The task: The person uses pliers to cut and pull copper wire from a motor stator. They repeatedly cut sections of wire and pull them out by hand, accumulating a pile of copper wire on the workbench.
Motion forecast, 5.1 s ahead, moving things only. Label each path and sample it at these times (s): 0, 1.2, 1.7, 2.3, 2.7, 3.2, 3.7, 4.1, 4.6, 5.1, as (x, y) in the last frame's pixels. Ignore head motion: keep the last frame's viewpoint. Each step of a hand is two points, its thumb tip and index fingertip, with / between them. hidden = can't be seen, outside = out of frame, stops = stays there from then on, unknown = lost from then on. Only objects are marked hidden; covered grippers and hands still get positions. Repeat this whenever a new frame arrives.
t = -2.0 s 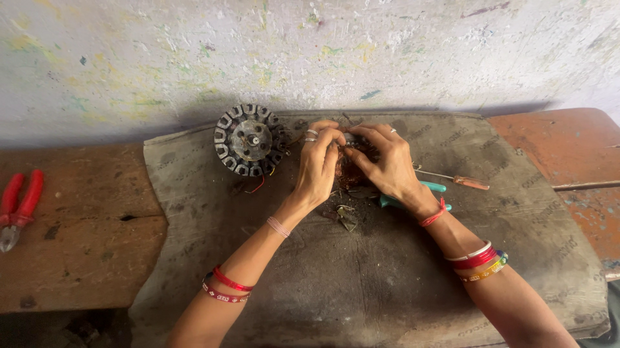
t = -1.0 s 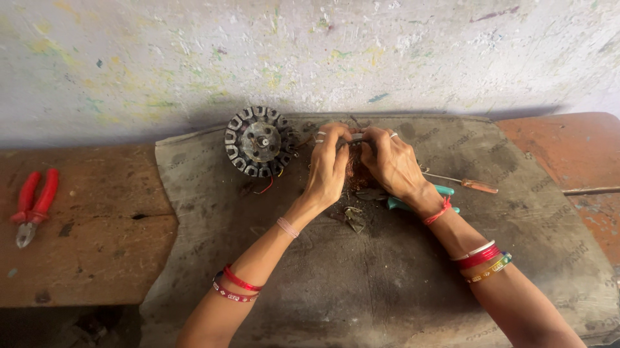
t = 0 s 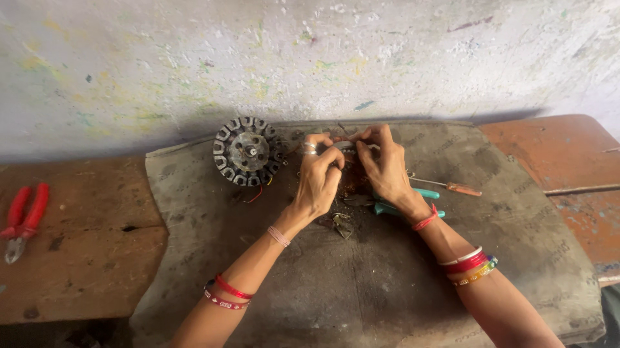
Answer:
small motor stator with copper windings: (348, 162) (345, 162) (343, 159) (339, 163) (339, 162) (334, 158) (333, 156) (333, 154) (336, 159) (334, 154)
left hand: (332, 168)/(337, 169) (329, 151)/(330, 133) (318, 148)/(317, 140) (324, 148)/(331, 138) (328, 150)/(333, 138) (318, 146)/(322, 135) (316, 144)/(318, 138) (316, 145)/(316, 137) (327, 160)/(331, 139) (318, 158)/(315, 139)
right hand: (361, 144)/(369, 134) (356, 143)/(361, 136) (363, 143)/(362, 131) (371, 140)/(375, 128) (338, 164)/(340, 128) (339, 169)/(345, 154) (331, 187)/(326, 177) (353, 165)/(353, 139) (343, 164)/(343, 139) (338, 177)/(336, 158)

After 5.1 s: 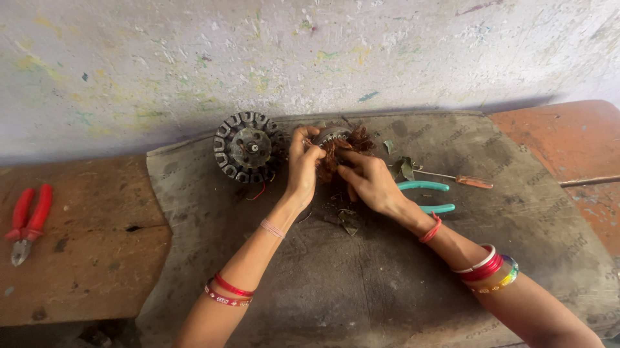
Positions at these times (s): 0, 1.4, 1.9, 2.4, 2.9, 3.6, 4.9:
left hand: (322, 152)/(319, 133) (327, 158)/(310, 123) (331, 165)/(323, 130) (336, 169)/(328, 139) (338, 171)/(326, 131) (332, 144)/(326, 129) (338, 158)/(330, 128)
right hand: (343, 171)/(340, 152) (345, 157)/(339, 150) (339, 161)/(337, 155) (349, 145)/(347, 160) (350, 157)/(344, 153) (354, 154)/(363, 127) (338, 185)/(346, 120)

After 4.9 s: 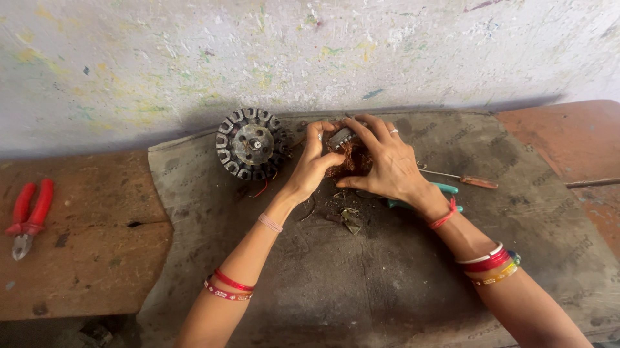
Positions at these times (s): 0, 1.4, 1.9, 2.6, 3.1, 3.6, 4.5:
left hand: (340, 158)/(333, 127) (336, 170)/(332, 130) (338, 164)/(332, 130) (338, 168)/(338, 133) (353, 163)/(346, 152) (346, 161)/(339, 146) (338, 145)/(334, 141)
right hand: (341, 185)/(349, 119) (346, 177)/(346, 120) (347, 166)/(346, 121) (342, 177)/(348, 125) (367, 163)/(354, 124) (367, 158)/(361, 129) (357, 155)/(361, 120)

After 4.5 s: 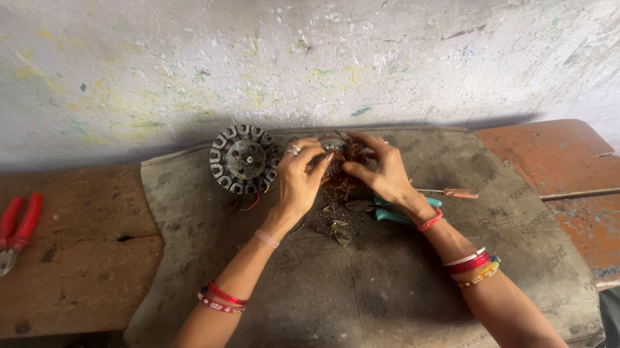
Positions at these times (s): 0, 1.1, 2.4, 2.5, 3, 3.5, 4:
small motor stator with copper windings: (339, 161) (340, 167) (331, 163) (336, 165) (342, 169) (347, 172) (352, 171)
left hand: (328, 157)/(324, 153) (339, 162)/(329, 143) (308, 142)/(311, 147) (315, 151)/(314, 153) (336, 172)/(330, 160) (337, 175)/(344, 165) (342, 176)/(349, 162)
right hand: (346, 167)/(351, 134) (344, 151)/(340, 141) (353, 151)/(353, 136) (357, 148)/(355, 137) (358, 143)/(354, 140) (355, 146)/(353, 157) (353, 143)/(352, 150)

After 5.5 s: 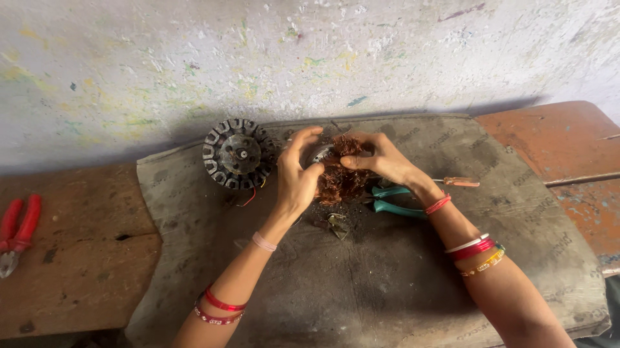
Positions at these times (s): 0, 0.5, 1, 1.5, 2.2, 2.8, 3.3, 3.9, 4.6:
left hand: (320, 163)/(322, 132) (331, 154)/(325, 147) (321, 151)/(320, 149) (322, 148)/(321, 149) (311, 143)/(313, 143) (332, 154)/(325, 148) (328, 145)/(330, 151) (325, 146)/(317, 167) (331, 156)/(324, 140)
right hand: (344, 164)/(339, 143) (341, 152)/(339, 136) (321, 173)/(342, 119) (318, 164)/(338, 118) (336, 155)/(341, 151) (325, 170)/(340, 166) (326, 167)/(334, 166) (323, 174)/(336, 179) (355, 145)/(353, 122)

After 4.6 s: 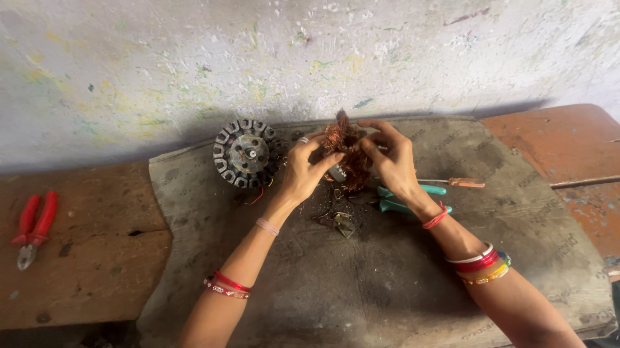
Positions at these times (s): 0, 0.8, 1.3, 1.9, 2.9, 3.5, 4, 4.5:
left hand: (340, 155)/(333, 139) (331, 145)/(316, 156) (355, 173)/(325, 122) (335, 173)/(332, 147) (345, 172)/(332, 163) (347, 167)/(334, 163) (337, 159)/(334, 156) (341, 162)/(336, 151)
right hand: (363, 145)/(362, 122) (356, 148)/(360, 123) (347, 156)/(345, 139) (353, 158)/(346, 138) (339, 171)/(342, 164) (354, 149)/(352, 134) (353, 146)/(350, 138) (344, 153)/(345, 136)

